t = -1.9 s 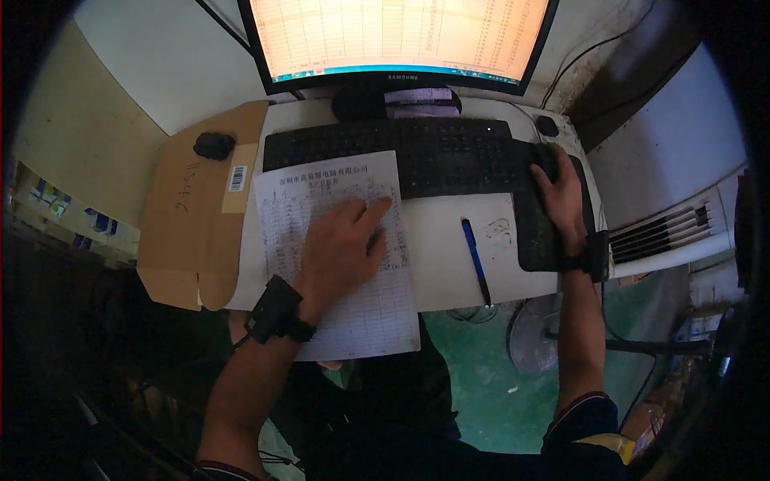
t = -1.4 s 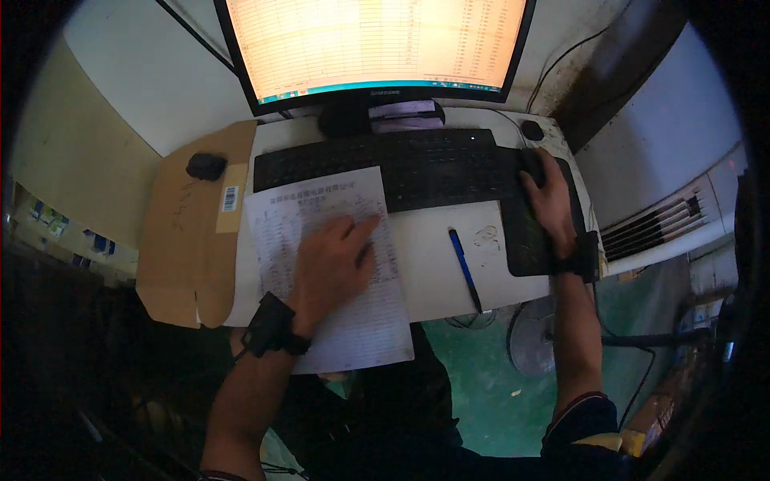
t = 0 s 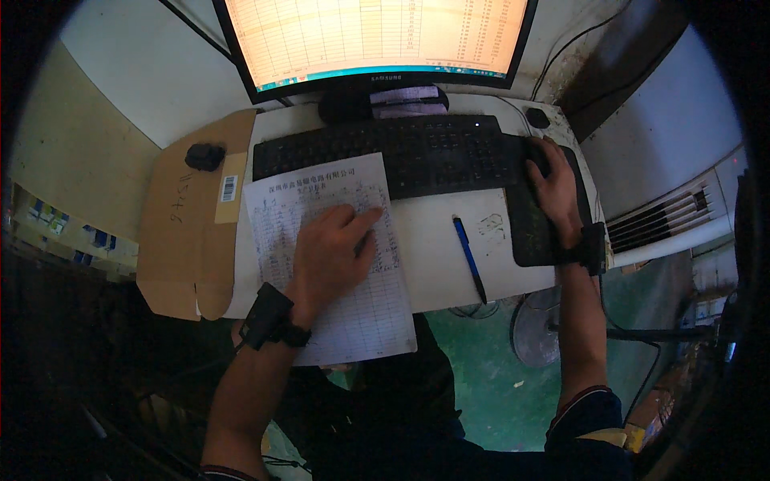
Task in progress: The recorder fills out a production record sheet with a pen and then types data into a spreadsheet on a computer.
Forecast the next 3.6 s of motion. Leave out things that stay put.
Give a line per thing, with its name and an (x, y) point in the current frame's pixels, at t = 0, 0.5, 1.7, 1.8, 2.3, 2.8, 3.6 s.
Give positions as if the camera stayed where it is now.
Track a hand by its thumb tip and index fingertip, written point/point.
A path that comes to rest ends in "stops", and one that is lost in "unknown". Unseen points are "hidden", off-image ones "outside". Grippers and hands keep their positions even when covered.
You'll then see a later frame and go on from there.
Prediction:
left hand: (367, 237)/(375, 214) (366, 238)/(376, 213) (364, 238)/(375, 223) (364, 238)/(375, 223) (365, 238)/(376, 224) (365, 241)/(375, 229) (361, 242)/(373, 232)

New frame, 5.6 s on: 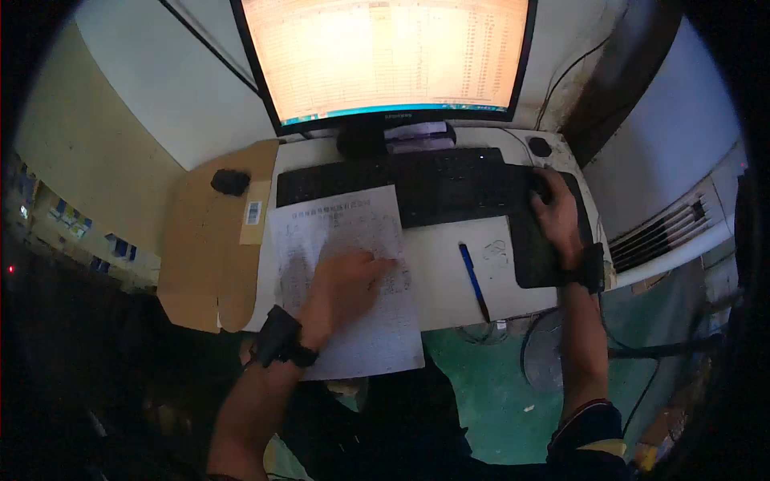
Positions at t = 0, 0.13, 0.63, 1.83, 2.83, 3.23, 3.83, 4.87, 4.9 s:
left hand: (376, 271)/(389, 263) (376, 277)/(389, 269) (378, 279)/(390, 268) (375, 282)/(391, 273) (378, 283)/(391, 276) (378, 285)/(394, 279) (376, 286)/(394, 281) stops

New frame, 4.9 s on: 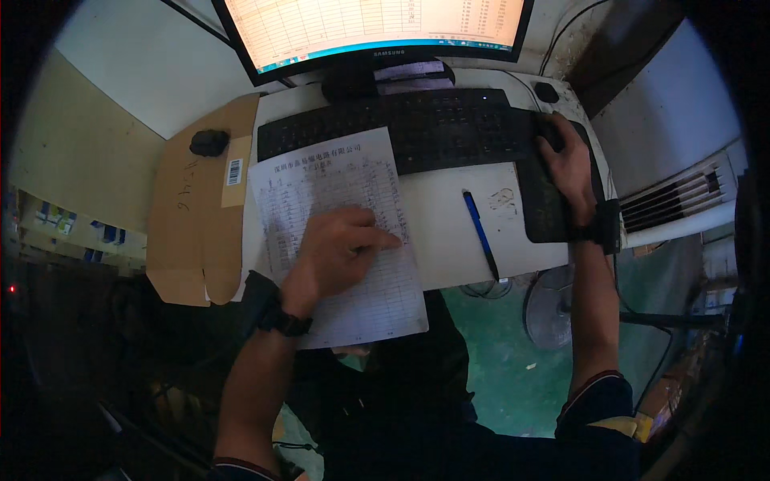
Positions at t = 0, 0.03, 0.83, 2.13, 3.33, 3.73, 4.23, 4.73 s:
white production record sheet: (338, 237) (338, 237) (338, 237) (338, 237) (340, 242) (375, 194) (382, 193) (387, 213)
blue ballpoint pen: (481, 234) (481, 234) (481, 234) (481, 234) (481, 234) (490, 208) (432, 205) (440, 215)
left hand: (370, 243)/(393, 242) (370, 243)/(392, 242) (371, 244)/(389, 243) (373, 244)/(388, 240) (340, 346)/(331, 296) (379, 300)/(369, 260) (319, 203)/(300, 192) (331, 221)/(325, 208)
right hand: (540, 139)/(545, 117) (539, 139)/(545, 116) (539, 138)/(547, 114) (541, 144)/(545, 121) (544, 141)/(554, 127) (498, 235)/(509, 226) (402, 208)/(409, 201) (412, 226)/(418, 219)

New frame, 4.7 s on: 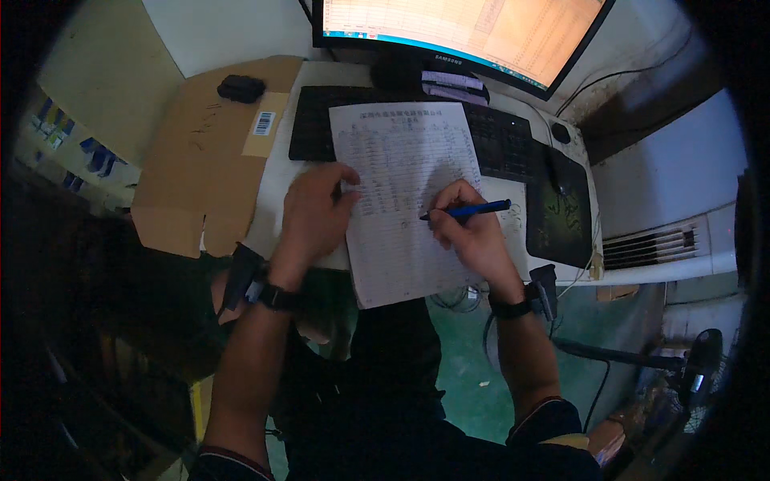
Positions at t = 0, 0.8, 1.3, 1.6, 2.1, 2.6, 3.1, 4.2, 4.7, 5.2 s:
white production record sheet: (409, 201) (412, 200) (408, 200) (408, 200) (407, 201) (406, 201) (407, 201) (406, 200) (384, 192) (382, 174)
blue ballpoint pen: (467, 210) (467, 218) (471, 214) (476, 215) (452, 236) (458, 232) (465, 226) (465, 228) (527, 299) hidden
left hand: (354, 195)/(351, 181) (352, 197)/(349, 184) (349, 197)/(347, 184) (348, 196)/(346, 182) (348, 197)/(345, 185) (349, 197)/(346, 184) (346, 196)/(346, 184) (349, 198)/(346, 186) (320, 176)/(324, 169) (363, 269)/(362, 255)
right hand: (433, 216)/(440, 211) (432, 221)/(438, 218) (435, 219)/(441, 215) (435, 219)/(444, 216) (418, 242)/(424, 237) (424, 237)/(431, 233) (426, 233)/(435, 227) (432, 233)/(442, 226) (489, 281)/(482, 293) (516, 269)/(507, 263)

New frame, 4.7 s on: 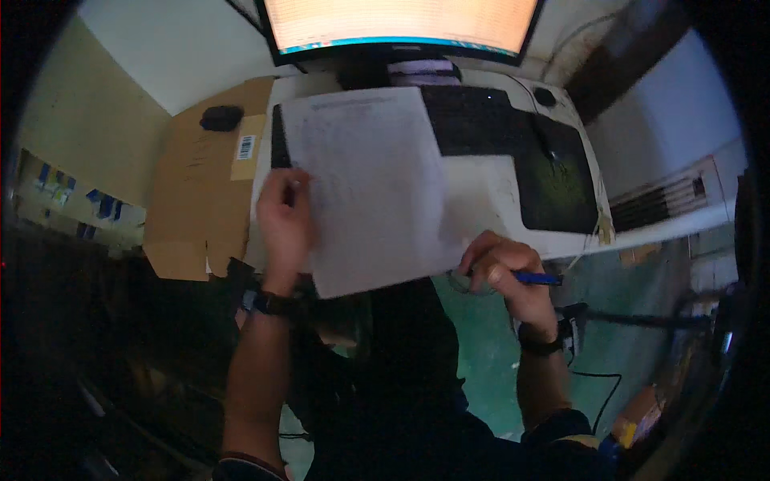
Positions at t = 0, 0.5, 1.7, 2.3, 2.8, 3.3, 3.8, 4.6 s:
white production record sheet: (368, 190) (362, 173) stops
blue ballpoint pen: (525, 278) hidden (575, 264) (584, 296) (561, 293) (532, 290) (498, 285) (504, 288)
yellow spiral notebook: hidden hidden (548, 255) (552, 269) (583, 286) (536, 135) (427, 224) (372, 225)
desk drawer: hidden (524, 253) (557, 269) (548, 295) (550, 317) (544, 252) (543, 262) (543, 262)
left hand: (306, 186)/(308, 178) (357, 269)/(352, 255) (527, 263)/(520, 252) (530, 279)/(533, 261) (570, 311)/(573, 295) (406, 122)/(395, 112) (388, 295)/(391, 281) (337, 304)/(345, 292)
right hand: (482, 263)/(479, 277) (527, 245)/(518, 240) (563, 256)/(557, 251) (573, 284)/(567, 291) (569, 289)/(562, 290) (567, 243)/(555, 240) (498, 281)/(473, 289) (471, 304)/(462, 292)

